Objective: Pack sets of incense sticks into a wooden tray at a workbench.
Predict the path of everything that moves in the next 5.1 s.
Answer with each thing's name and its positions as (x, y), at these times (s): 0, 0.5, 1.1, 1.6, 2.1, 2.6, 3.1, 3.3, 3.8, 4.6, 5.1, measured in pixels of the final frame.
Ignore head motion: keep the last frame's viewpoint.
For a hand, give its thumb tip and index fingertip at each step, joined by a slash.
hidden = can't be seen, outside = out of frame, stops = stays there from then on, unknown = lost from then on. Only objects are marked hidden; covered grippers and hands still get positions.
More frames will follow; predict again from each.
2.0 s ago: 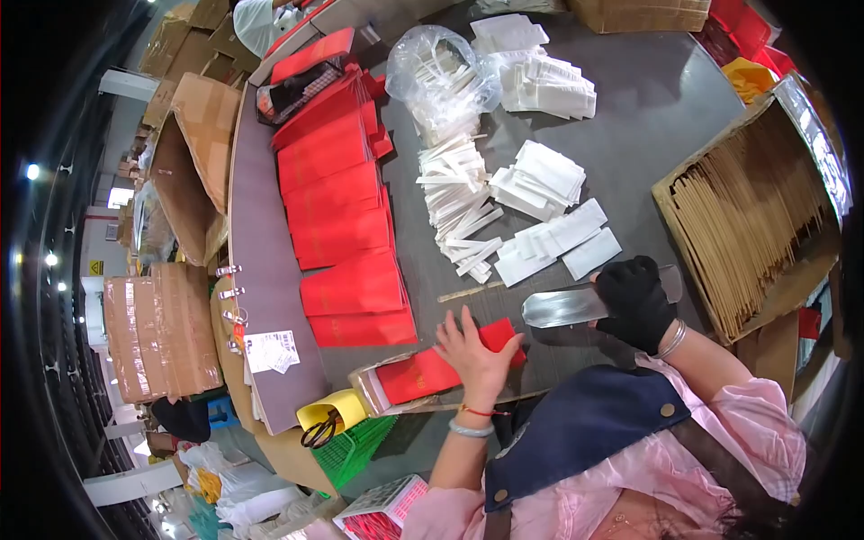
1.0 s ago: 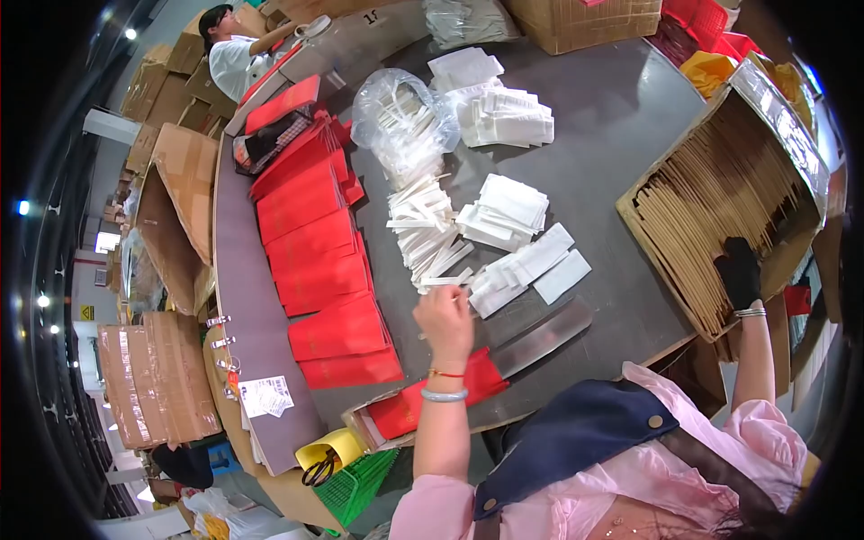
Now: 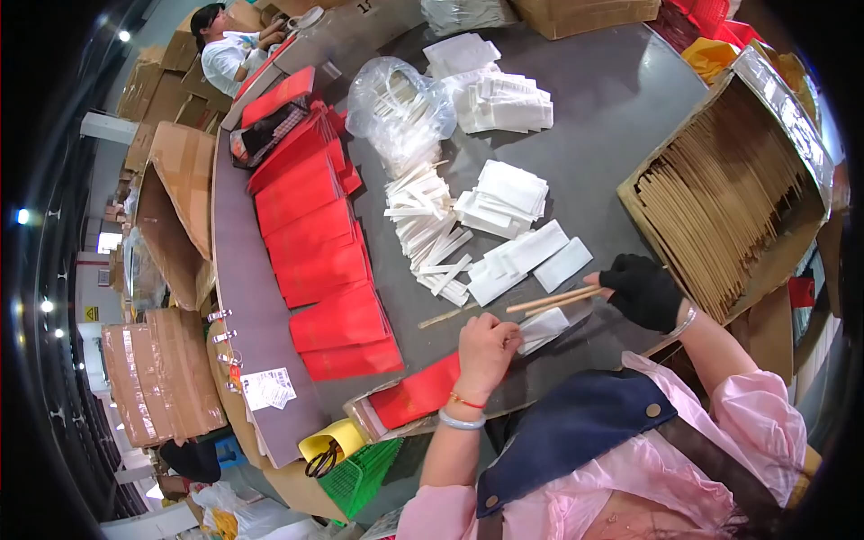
metal scoop blade: (537, 337) (537, 337) (567, 294) (571, 317) (536, 338) (536, 338) (536, 338) (536, 338) (536, 338) (566, 290) (571, 320)
red paper sleeve: (429, 389) (438, 386) (386, 353) (334, 320) stops
red paper sleeve: hidden hidden (455, 378) (429, 391) (426, 392) (426, 392) (426, 392) (426, 392) (436, 387) (354, 332) (332, 317)
red paper sleeve: hidden hidden hidden hidden hidden hidden hidden hidden hidden (448, 381) (428, 389)
pair of wooden sticks: (556, 300) (548, 315) hidden hidden hidden hidden hidden hidden hidden hidden hidden
pair of wooden sticks: hidden hidden hidden hidden hidden hidden (728, 168) (638, 221) (542, 330) hidden hidden
flat white packet: hidden hidden hidden hidden hidden (537, 246) (526, 249) (528, 279) (536, 335) hidden hidden
left hand: (522, 341)/(516, 327) (524, 362)/(507, 324) (453, 349)/(454, 330) (504, 353)/(448, 331) (451, 288)/(441, 280) (526, 265)/(513, 251) (515, 268)/(505, 256) (513, 296)/(508, 282) (524, 367)/(504, 331) (430, 337)/(427, 320) (507, 354)/(451, 332)
right hand: (609, 295)/(598, 284) (580, 302)/(583, 301) (578, 326)/(574, 282) (572, 345)/(564, 302) (604, 291)/(604, 255) (723, 249)/(727, 238) (742, 226)/(746, 212) (690, 243)/(687, 230) (578, 318)/(575, 311) (583, 316)/(586, 272) (577, 345)/(571, 305)

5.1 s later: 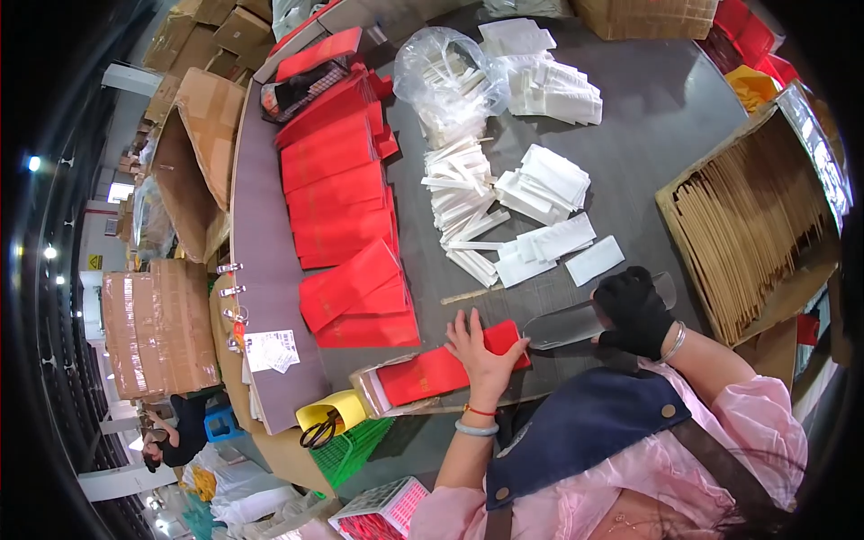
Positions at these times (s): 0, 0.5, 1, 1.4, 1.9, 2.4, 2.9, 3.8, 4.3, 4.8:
metal scoop blade: (594, 317) (594, 313) (545, 332) (555, 326) (555, 326) (555, 326) (555, 326) (599, 286) (576, 323) (550, 324)
red paper sleeve: (443, 369) (444, 370) (449, 364) (475, 371) (475, 371) (475, 371) (451, 367) (385, 305) (353, 298) (353, 298)
red paper sleeve: hidden hidden hidden hidden hidden hidden hidden (467, 358) (440, 370) (464, 358)
pair of wooden sticks: hidden hidden hidden hidden hidden (643, 250) (571, 316) hidden hidden hidden
flat white packet: hidden hidden hidden hidden (565, 236) (563, 324) (566, 323) hidden hidden hidden
left hand: (526, 342)/(472, 312) (527, 344)/(475, 310) (521, 333)/(477, 300) (481, 248)/(478, 245) (551, 253)/(543, 239) (546, 335)/(537, 324) (526, 359)/(514, 323) (451, 319)/(451, 301) (525, 340)/(472, 310) (471, 290)/(468, 275)
right hand: (599, 342)/(598, 301) (596, 339)/(597, 299) (550, 357)/(539, 317) (736, 260)/(744, 245) (744, 267)/(749, 255) (650, 283)/(649, 279) (617, 309)/(606, 297) (610, 318)/(617, 277) (583, 348)/(576, 309) (727, 259)/(728, 254)

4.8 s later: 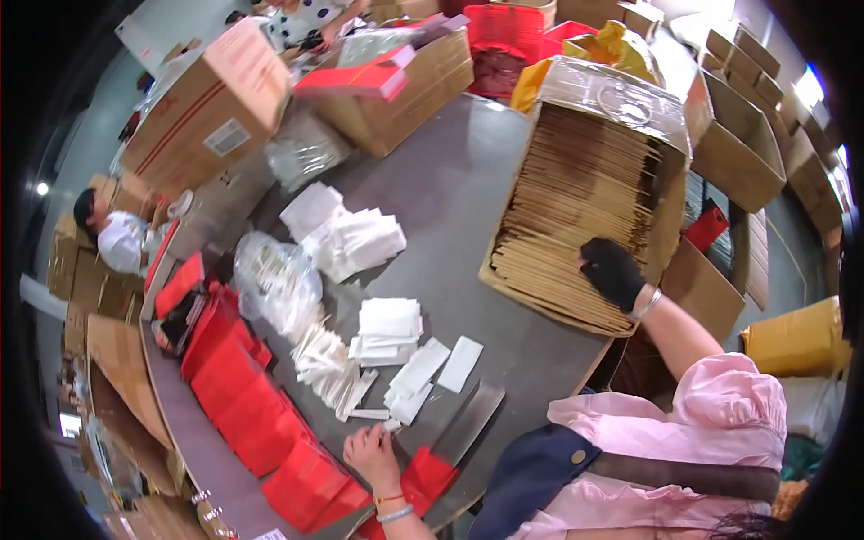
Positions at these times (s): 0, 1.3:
left hand: (387, 436)/(378, 426) (389, 447)/(382, 443)
right hand: (577, 269)/(576, 264) (577, 246)/(585, 243)

